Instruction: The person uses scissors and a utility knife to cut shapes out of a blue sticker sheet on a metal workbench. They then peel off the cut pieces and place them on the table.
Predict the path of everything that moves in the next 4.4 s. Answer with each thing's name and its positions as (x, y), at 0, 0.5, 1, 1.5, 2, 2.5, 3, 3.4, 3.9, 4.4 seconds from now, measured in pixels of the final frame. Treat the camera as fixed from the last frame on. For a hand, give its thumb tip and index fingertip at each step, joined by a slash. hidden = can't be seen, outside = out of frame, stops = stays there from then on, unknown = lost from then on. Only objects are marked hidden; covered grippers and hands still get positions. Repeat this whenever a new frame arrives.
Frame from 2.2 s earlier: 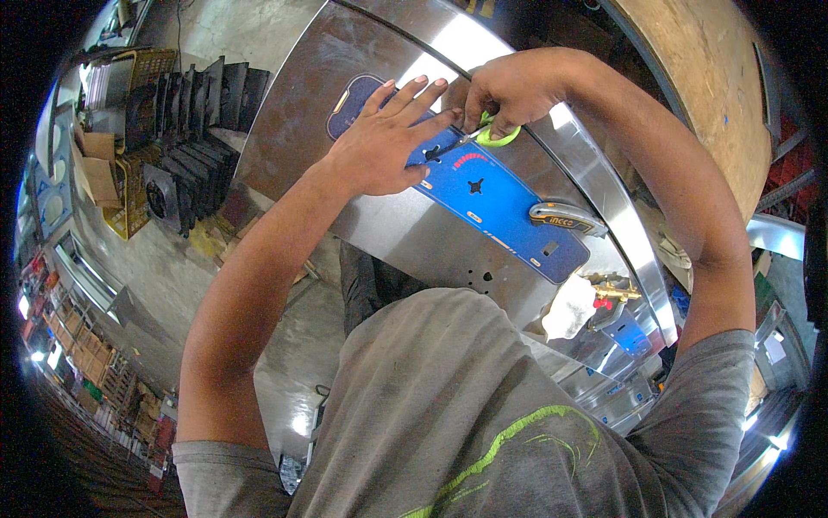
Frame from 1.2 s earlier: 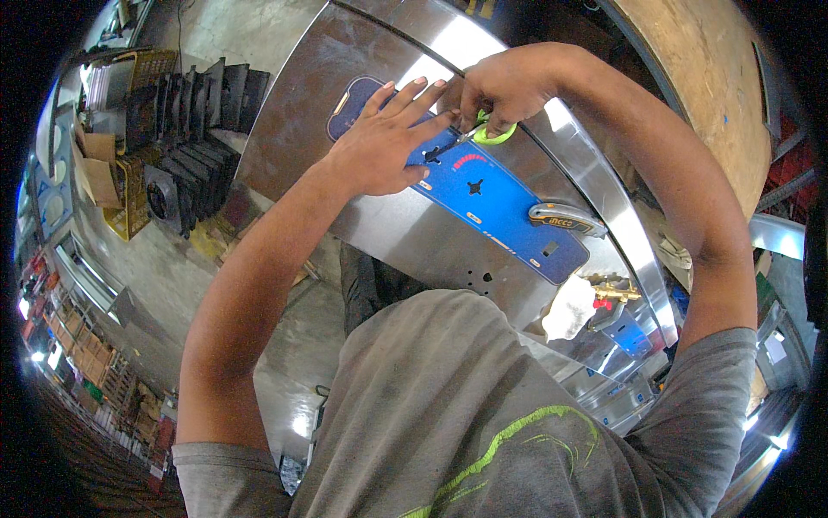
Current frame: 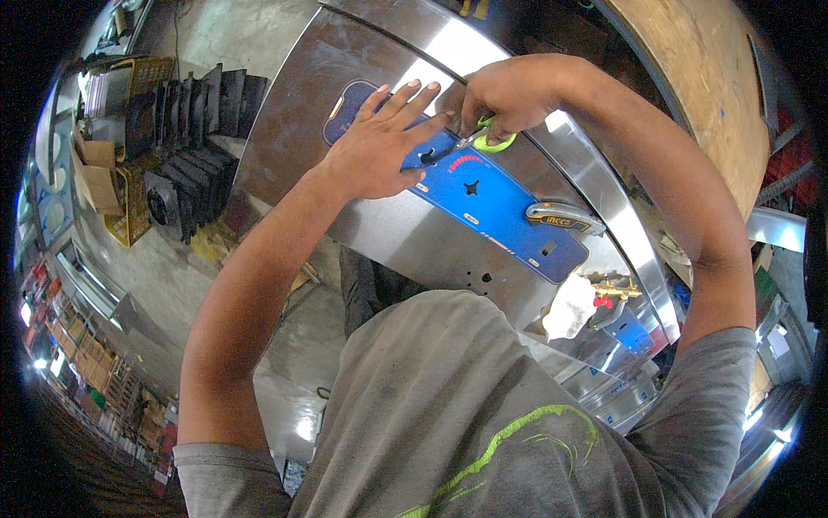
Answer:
green-handled scissors: (474, 137) (472, 135) (471, 136) (470, 134) (587, 216) (586, 267) stops
silver and black utility knife: (563, 216) (563, 216) (563, 216) (563, 216) (563, 216) (569, 221) (525, 217) (461, 220) (436, 222) (435, 216)
left hand: (415, 172)/(445, 114) (416, 173)/(441, 118) (416, 172)/(441, 117) (416, 172)/(441, 118) (412, 173)/(417, 156) (406, 172)/(409, 147) (404, 188)/(431, 140) (410, 192)/(437, 144) (417, 188)/(444, 139) (419, 188)/(445, 138)
right hand: (497, 145)/(470, 136) (495, 144)/(464, 135) (494, 143)/(465, 136) (492, 143)/(461, 134) (583, 236)/(591, 220) (551, 237)/(568, 206) (493, 272)/(569, 240) (426, 236)/(479, 222) (403, 234)/(444, 209) (403, 229)/(445, 200)

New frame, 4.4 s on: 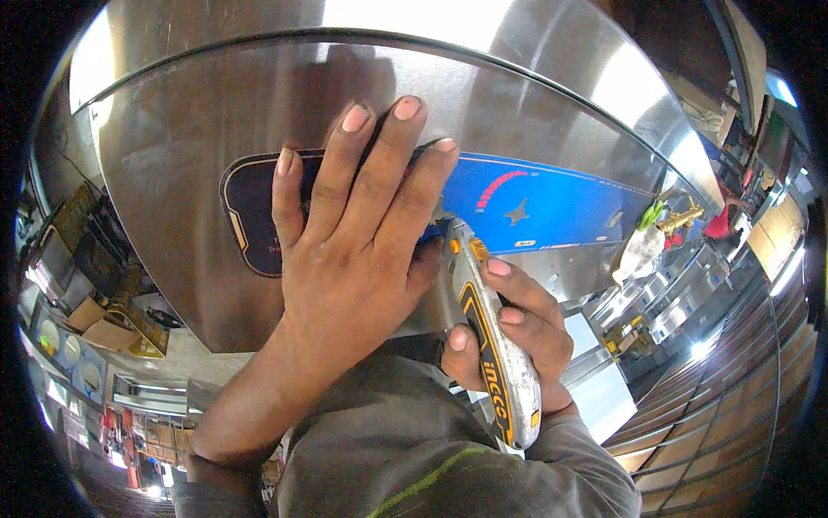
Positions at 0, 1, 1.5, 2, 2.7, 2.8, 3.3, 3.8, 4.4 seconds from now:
silver and black utility knife: (495, 337) (486, 333) (486, 334) (489, 335) (487, 329) (488, 329) (520, 346) (578, 346) (555, 300)
left hand: (432, 238)/(439, 149) (430, 239)/(445, 152) (423, 240)/(446, 153) (421, 243)/(447, 155) (421, 240)/(450, 154) (419, 242)/(450, 155) (425, 242)/(446, 157) (425, 237)/(441, 149) (412, 210)/(431, 124)
right hand: (443, 328)/(502, 307) (441, 324)/(497, 302) (444, 325)/(498, 304) (445, 329)/(498, 306) (439, 319)/(491, 297) (438, 317)/(491, 292) (459, 340)/(516, 326) (478, 313)/(548, 269) (465, 218)/(518, 100)

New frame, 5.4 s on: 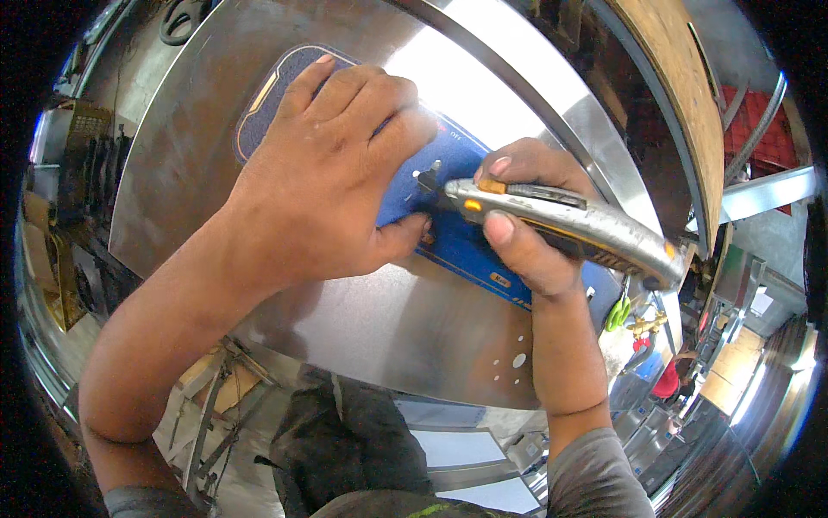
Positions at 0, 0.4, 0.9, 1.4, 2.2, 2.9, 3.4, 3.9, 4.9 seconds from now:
silver and black utility knife: (559, 223) (524, 228) (504, 221) (513, 227) (509, 222) (526, 223) (528, 220) (539, 220) (560, 326)
left hand: (396, 215)/(422, 123) (434, 212)/(407, 79) (431, 217)/(408, 78) (425, 204)/(391, 76) (418, 207)/(397, 72) (428, 216)/(401, 76) (435, 222)/(406, 77) (427, 217)/(405, 77) (380, 214)/(403, 114)
right hand: (485, 221)/(492, 174) (450, 219)/(472, 170) (445, 217)/(466, 164) (444, 208)/(458, 166) (444, 212)/(460, 165) (436, 211)/(447, 168) (444, 209)/(454, 162) (445, 204)/(456, 159) (547, 333)/(580, 309)

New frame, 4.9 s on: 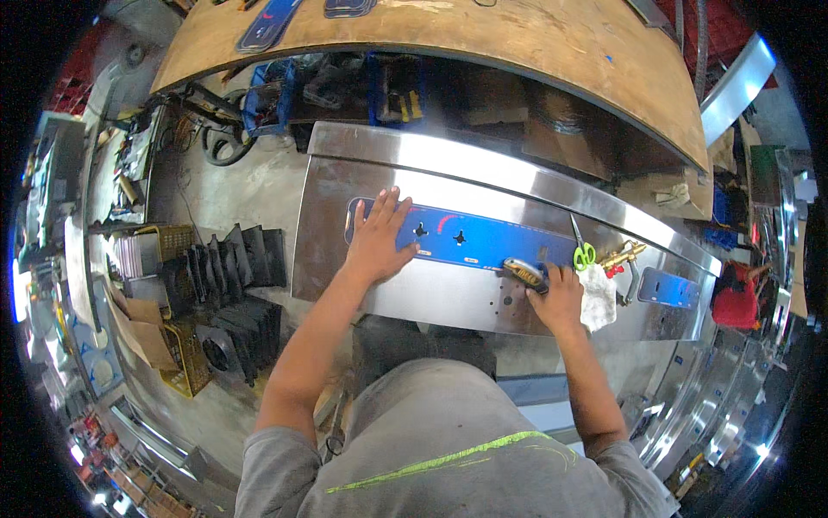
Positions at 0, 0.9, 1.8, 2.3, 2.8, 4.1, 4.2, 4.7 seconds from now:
blue sticker sheet: (461, 238) (461, 238) (461, 238) (482, 238) (483, 238) (464, 224) (464, 218) (467, 217)
left hand: (413, 247)/(406, 200) (420, 250)/(413, 203) (404, 247)/(413, 203) (409, 232)/(429, 197) (411, 225)/(429, 195) (430, 243)/(430, 233) stops
right hand: (532, 283)/(547, 262) (431, 241)/(433, 239) (433, 251)/(435, 245) (435, 256)/(430, 246) (431, 253)/(431, 245) (436, 235)/(437, 225) stops

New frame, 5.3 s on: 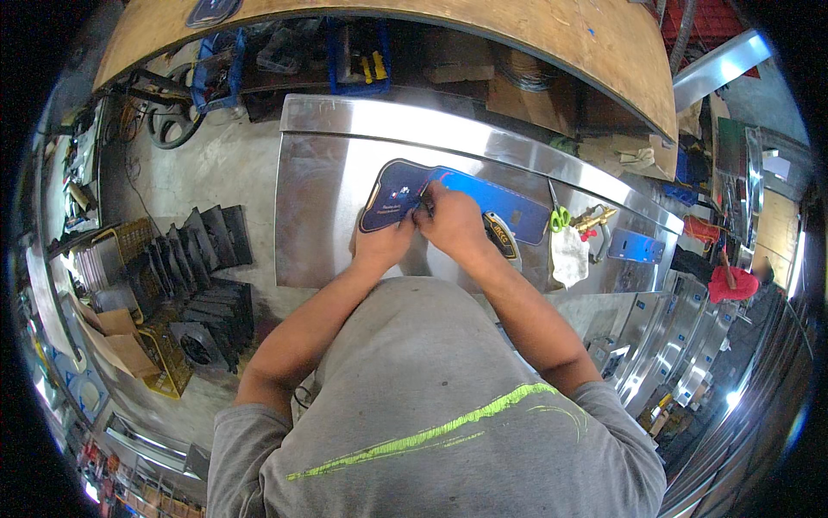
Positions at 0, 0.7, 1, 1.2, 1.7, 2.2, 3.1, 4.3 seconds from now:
green-handled scissors: (558, 211) (558, 211) (560, 213) (553, 210) (617, 275) (614, 291) (614, 289) (593, 256)
blue sticker sheet: (446, 184) (472, 189) (493, 195) (506, 195) (538, 206) (560, 221) (562, 222) (560, 194)
left hand: (409, 212)/(409, 195) (459, 200)/(454, 182) (490, 197)/(488, 189) (502, 199)/(502, 194) (543, 212)/(537, 213) (563, 232)/(554, 238) (568, 235)/(557, 240) (559, 214)/(541, 213)
right hand: (418, 209)/(428, 196) (541, 201)/(548, 190) (553, 218)/(559, 208) (539, 217)/(544, 201) (587, 267)/(584, 236) (595, 286)/(579, 271) (594, 279)/(577, 270) (586, 242)/(575, 232)

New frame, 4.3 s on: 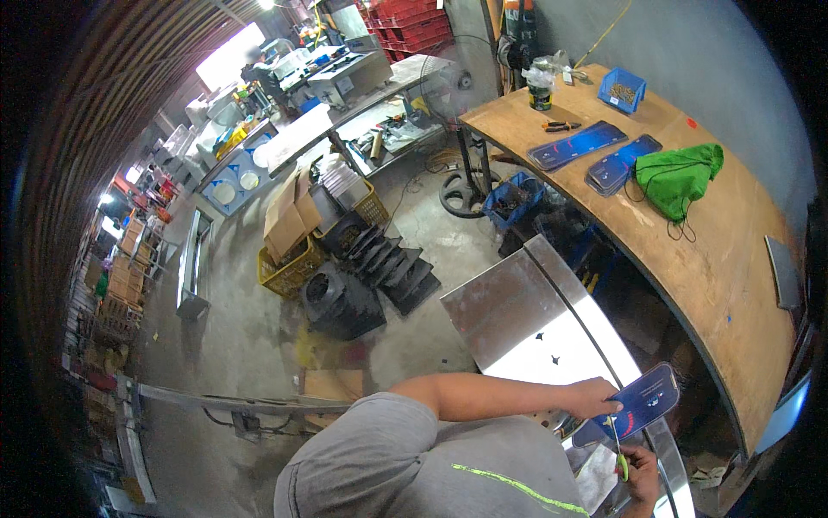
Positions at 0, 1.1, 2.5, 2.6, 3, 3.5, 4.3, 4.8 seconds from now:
blue sticker sheet: (629, 409) (612, 387) (618, 402) (618, 402) (617, 407) (615, 409) (628, 414) (620, 368)
left hand: (618, 409)/(607, 408) (607, 382)/(602, 391) (595, 408)/(613, 397) (596, 408)/(613, 396) (594, 411)/(610, 403) (594, 411)/(608, 401) (600, 419)/(614, 405) (602, 392)/(608, 382)

